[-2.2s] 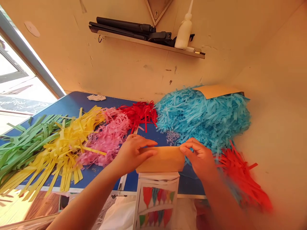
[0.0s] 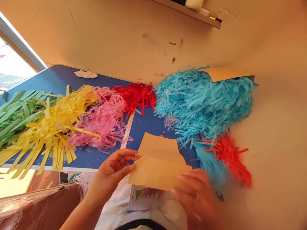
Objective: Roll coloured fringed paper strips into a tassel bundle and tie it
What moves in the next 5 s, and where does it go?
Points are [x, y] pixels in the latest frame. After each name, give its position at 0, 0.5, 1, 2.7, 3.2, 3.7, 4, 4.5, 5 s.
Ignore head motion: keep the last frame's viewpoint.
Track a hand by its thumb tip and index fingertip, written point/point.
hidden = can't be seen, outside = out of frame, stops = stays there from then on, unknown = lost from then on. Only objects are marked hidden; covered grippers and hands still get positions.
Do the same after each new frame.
tan glossy paper sheet: [158, 164] [162, 161] [162, 160] [161, 159] [161, 160] [160, 158] [163, 143] [158, 138] [162, 140]
left hand: [136, 164]/[135, 154] [135, 161]/[134, 153] [136, 161]/[135, 155] [137, 150]/[135, 145] [137, 148]/[137, 147] [133, 148]/[137, 146] [143, 152]/[143, 140] [146, 126]/[144, 127] [151, 127]/[151, 119]
right hand: [181, 187]/[172, 192] [181, 181]/[202, 161] [186, 178]/[194, 168] unknown

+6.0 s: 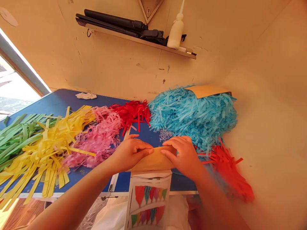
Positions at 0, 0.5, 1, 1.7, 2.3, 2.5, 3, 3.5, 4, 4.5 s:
tan glossy paper sheet: [154, 160] [156, 163] [155, 165] [158, 169] [157, 167] [156, 167] [157, 166] [160, 161] [183, 88] [202, 90]
clear packet with printed tassel garland card: [149, 203] [149, 203] [149, 203] [149, 203] [149, 203] [149, 203] [149, 203] [149, 203] [152, 186] [151, 195]
left hand: [152, 150]/[153, 155] [156, 150]/[157, 155] [155, 149]/[154, 154] [161, 157]/[160, 160] [160, 155]/[159, 163] [158, 153]/[159, 162] [160, 154]/[159, 162] [155, 149]/[157, 151] [145, 167]/[147, 156] [150, 185]/[155, 173]
right hand: [163, 148]/[163, 149] [162, 152]/[161, 154] [167, 156]/[161, 157] [161, 156]/[163, 163] [166, 158]/[163, 158] [170, 162]/[162, 163] [168, 157]/[163, 160] [174, 154]/[182, 133] [218, 91]/[242, 84] [192, 131]/[214, 110]

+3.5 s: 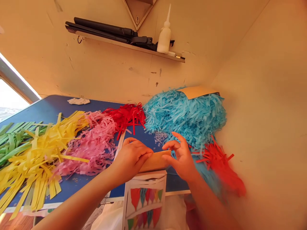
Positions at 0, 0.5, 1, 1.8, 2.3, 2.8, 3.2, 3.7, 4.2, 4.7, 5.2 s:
tan glossy paper sheet: [155, 162] [176, 90] [192, 90] stops
clear packet with printed tassel garland card: [145, 204] [147, 187] [147, 196] outside [157, 222] [154, 216] [153, 218] [156, 216] [154, 216] stops
left hand: [149, 150]/[152, 152] [140, 169]/[142, 158] [146, 186]/[150, 174] outside/[158, 227] [139, 225]/[147, 213] outside/[149, 217] outside/[145, 218] outside/[150, 221] outside/[151, 218] outside/[151, 216] outside/[148, 216]
right hand: [167, 154]/[175, 133] [208, 92]/[229, 85] [184, 131]/[203, 110] outside/[184, 177] outside [162, 228]/[161, 227] [162, 226]/[161, 227] [162, 227]/[160, 229] [159, 224]/[159, 227] [159, 227]/[163, 217] [158, 213]/[164, 193]

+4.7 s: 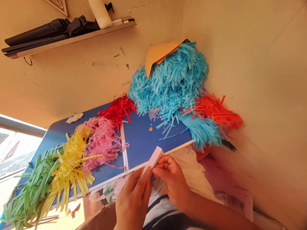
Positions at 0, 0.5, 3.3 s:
left hand: [147, 178]/[149, 167] [145, 179]/[147, 168] [127, 191]/[125, 190]
right hand: [154, 170]/[160, 165] [157, 164]/[162, 151] [164, 171]/[166, 171]

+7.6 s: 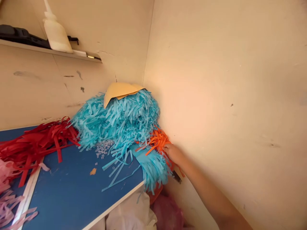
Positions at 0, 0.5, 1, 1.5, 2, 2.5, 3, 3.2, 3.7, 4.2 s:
orange fringed tissue sheet: hidden [161, 143] [166, 136] [128, 143] [17, 199] outside [81, 207] [89, 211] [85, 210] [73, 225]
right hand: [163, 147]/[161, 148] [164, 143]/[165, 144] [166, 122]/[167, 123] [123, 129]/[118, 134] outside unknown

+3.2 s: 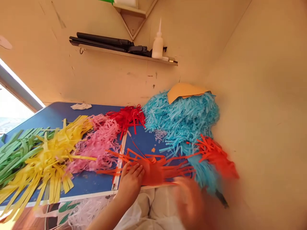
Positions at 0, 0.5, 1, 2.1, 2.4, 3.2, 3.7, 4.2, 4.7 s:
orange fringed tissue sheet: [152, 172] [152, 169] [146, 174] [146, 169] [148, 167] [148, 163] [146, 163] [148, 168] [149, 167]
left hand: [138, 174]/[146, 171] [138, 177]/[145, 173] [134, 178]/[141, 176] [137, 165]/[137, 167] [139, 161]/[136, 166] [141, 169]/[144, 172] [143, 167]/[144, 170] [139, 171]/[141, 173] [140, 165]/[137, 170]
right hand: [179, 187]/[179, 177] [164, 165]/[165, 155] [153, 184]/[150, 182] [155, 163]/[155, 167] [156, 161]/[157, 165] [155, 175]/[150, 171] [151, 170]/[149, 167] [157, 168]/[156, 172] [158, 166]/[161, 169]

